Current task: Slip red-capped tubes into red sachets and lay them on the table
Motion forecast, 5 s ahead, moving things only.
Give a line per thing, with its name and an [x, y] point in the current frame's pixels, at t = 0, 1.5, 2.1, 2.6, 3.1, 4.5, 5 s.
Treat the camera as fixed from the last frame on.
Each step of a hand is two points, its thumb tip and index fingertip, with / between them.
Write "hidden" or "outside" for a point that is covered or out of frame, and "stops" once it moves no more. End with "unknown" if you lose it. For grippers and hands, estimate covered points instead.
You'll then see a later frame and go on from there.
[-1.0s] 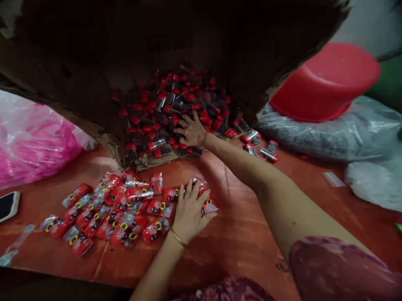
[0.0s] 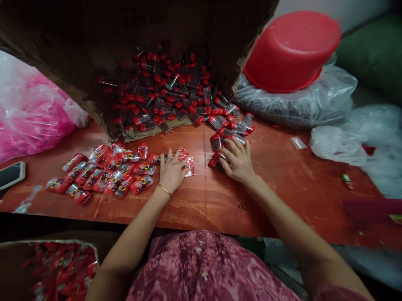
red-capped clear tube: [217, 158] [224, 158] [219, 164] [218, 166] [219, 186] [199, 172] hidden
red printed sachet: hidden [198, 150] [189, 167] [193, 170] [197, 175] [192, 168] [182, 169]
left hand: [189, 168]/[187, 161] [184, 156]/[181, 148] [194, 167]/[189, 171] [197, 167]/[193, 173] [200, 169]/[197, 176] [210, 170]/[209, 173] [195, 173]/[199, 176]
right hand: [221, 159]/[218, 150] [202, 156]/[201, 164] [214, 168]/[219, 163] [218, 171]/[219, 168] [225, 183]/[222, 182] [205, 177]/[204, 175] [190, 179]/[197, 182]

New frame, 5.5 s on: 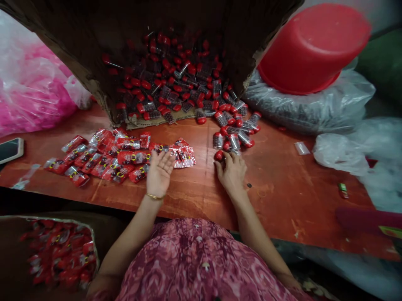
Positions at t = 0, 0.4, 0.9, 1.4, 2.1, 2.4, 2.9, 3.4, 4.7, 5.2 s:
red-capped clear tube: [223, 157] [221, 157] [225, 157] [225, 157] [225, 157] [222, 158] [215, 175] [212, 180] [197, 167] hidden
red printed sachet: hidden hidden [196, 151] [204, 145] [198, 152] [201, 160] [203, 164] [196, 161] [188, 158] [188, 159]
left hand: [152, 147]/[165, 150] [190, 159]/[189, 154] [192, 156]/[193, 152] [192, 157]/[189, 162] [199, 155]/[191, 164] [200, 153]/[193, 161] [201, 156]/[197, 166] [197, 154]/[195, 164] [200, 159]/[199, 163] [196, 163]/[195, 170]
right hand: [218, 160]/[223, 152] [214, 160]/[220, 151] [200, 159]/[200, 157] [206, 152]/[201, 156] [208, 159]/[201, 165] [222, 162]/[225, 155] [221, 174]/[214, 178] [218, 175]/[210, 181] [203, 164]/[203, 166] [193, 166]/[195, 169]

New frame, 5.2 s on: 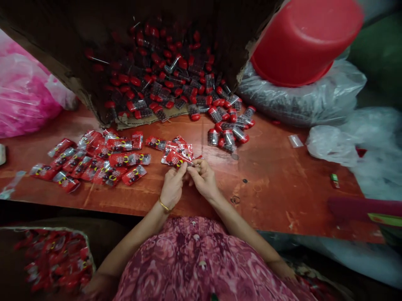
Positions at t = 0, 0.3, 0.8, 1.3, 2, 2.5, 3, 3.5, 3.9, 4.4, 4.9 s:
red printed sachet: [182, 159] [161, 163] [126, 169] stops
red printed sachet: [198, 162] [196, 163] [200, 164] [202, 166] [186, 153] [183, 157] [186, 160] [187, 164] [188, 155] [183, 153] [177, 151]
red-capped clear tube: [212, 138] [212, 138] [212, 138] [212, 138] [212, 136] [210, 160] [209, 170] [201, 170] [202, 162] [194, 165] [188, 159]
left hand: [190, 163]/[190, 170] [128, 152]/[143, 153] [198, 164]/[198, 160] [198, 168]/[200, 170] [187, 149]/[184, 155] [187, 151]/[183, 157] [188, 153]/[186, 160] [191, 156]/[188, 160] [197, 159]/[191, 156] [193, 156]/[189, 157] [189, 156]/[191, 161]
right hand: [187, 166]/[190, 168] [194, 161]/[197, 161] [204, 163]/[203, 166] [206, 164]/[204, 167] [205, 139]/[213, 137] [214, 165]/[208, 164] [215, 178]/[208, 166] [208, 178]/[199, 168] [203, 171]/[195, 161] [198, 168]/[199, 165] [191, 164]/[190, 161]

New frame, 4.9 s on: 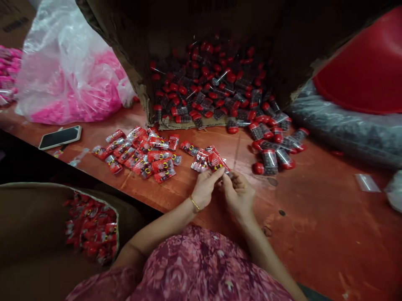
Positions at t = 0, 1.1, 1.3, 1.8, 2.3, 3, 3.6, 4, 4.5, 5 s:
red-capped clear tube: hidden [261, 165] [240, 178] [237, 196] [242, 190] [269, 181] [272, 184] [272, 184] [254, 195] [245, 196]
red printed sachet: hidden hidden hidden hidden hidden [218, 162] [231, 164] [226, 174] [223, 171] [228, 180]
left hand: [226, 168]/[225, 173] [223, 150]/[224, 147] [239, 160]/[244, 159] [248, 181]/[255, 180] [235, 181]/[236, 180] [220, 163]/[219, 161] [232, 167]/[229, 164] [237, 173]/[229, 176] [231, 168]/[227, 173] [235, 175]/[229, 182]
right hand: [224, 176]/[223, 173] [253, 167]/[258, 160] [232, 184]/[238, 170] [227, 200]/[232, 185] [235, 194]/[239, 182] [259, 178]/[269, 171] [241, 169]/[235, 178] [246, 183]/[242, 180] [263, 198]/[250, 192] [256, 197]/[242, 199]

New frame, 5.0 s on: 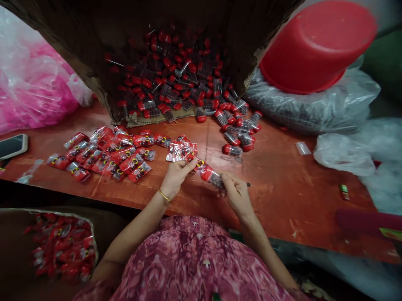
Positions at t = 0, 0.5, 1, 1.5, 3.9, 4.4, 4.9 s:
red-capped clear tube: [212, 176] [204, 167] [203, 170] hidden hidden hidden hidden
red printed sachet: [199, 166] [196, 156] [199, 155] [197, 155] [213, 172] [122, 136] hidden
left hand: [201, 159]/[199, 166] [206, 163]/[201, 161] [210, 160]/[206, 165] [205, 163]/[206, 166] [214, 179]/[212, 176] [123, 137]/[110, 134] [186, 157]/[189, 152]
right hand: [221, 175]/[212, 180] [212, 169]/[205, 167] [208, 165]/[210, 167] [207, 165]/[209, 162] unknown

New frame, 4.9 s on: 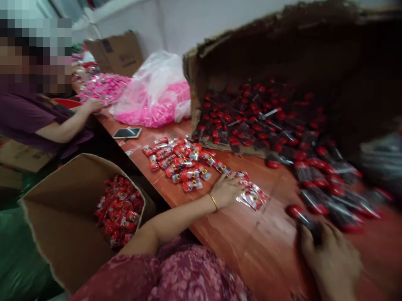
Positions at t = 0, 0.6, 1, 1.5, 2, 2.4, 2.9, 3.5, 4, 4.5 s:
red-capped clear tube: [303, 219] [307, 216] [313, 216] [315, 217] [315, 217] [315, 217] [306, 217] [291, 234] [285, 223] [285, 222]
red printed sachet: hidden [262, 190] [261, 183] [269, 185] [271, 192] [272, 198] [263, 196] [272, 211] [272, 199] [270, 199]
left hand: [241, 192]/[246, 188] [261, 194]/[260, 186] [262, 188]/[260, 186] [261, 185]/[267, 185] [273, 191]/[269, 201] [278, 203]/[266, 205] [266, 190]/[261, 195] [276, 203]/[266, 210] [284, 216]/[273, 206] [285, 218]/[276, 208]
right hand: [302, 223]/[310, 216] [302, 221]/[314, 216] [300, 218]/[301, 211] [274, 191]/[278, 193] [279, 198]/[268, 201] [273, 208]/[263, 211] [301, 217]/[306, 222] [284, 232]/[281, 234] [283, 226]/[276, 223] [280, 222]/[275, 219]

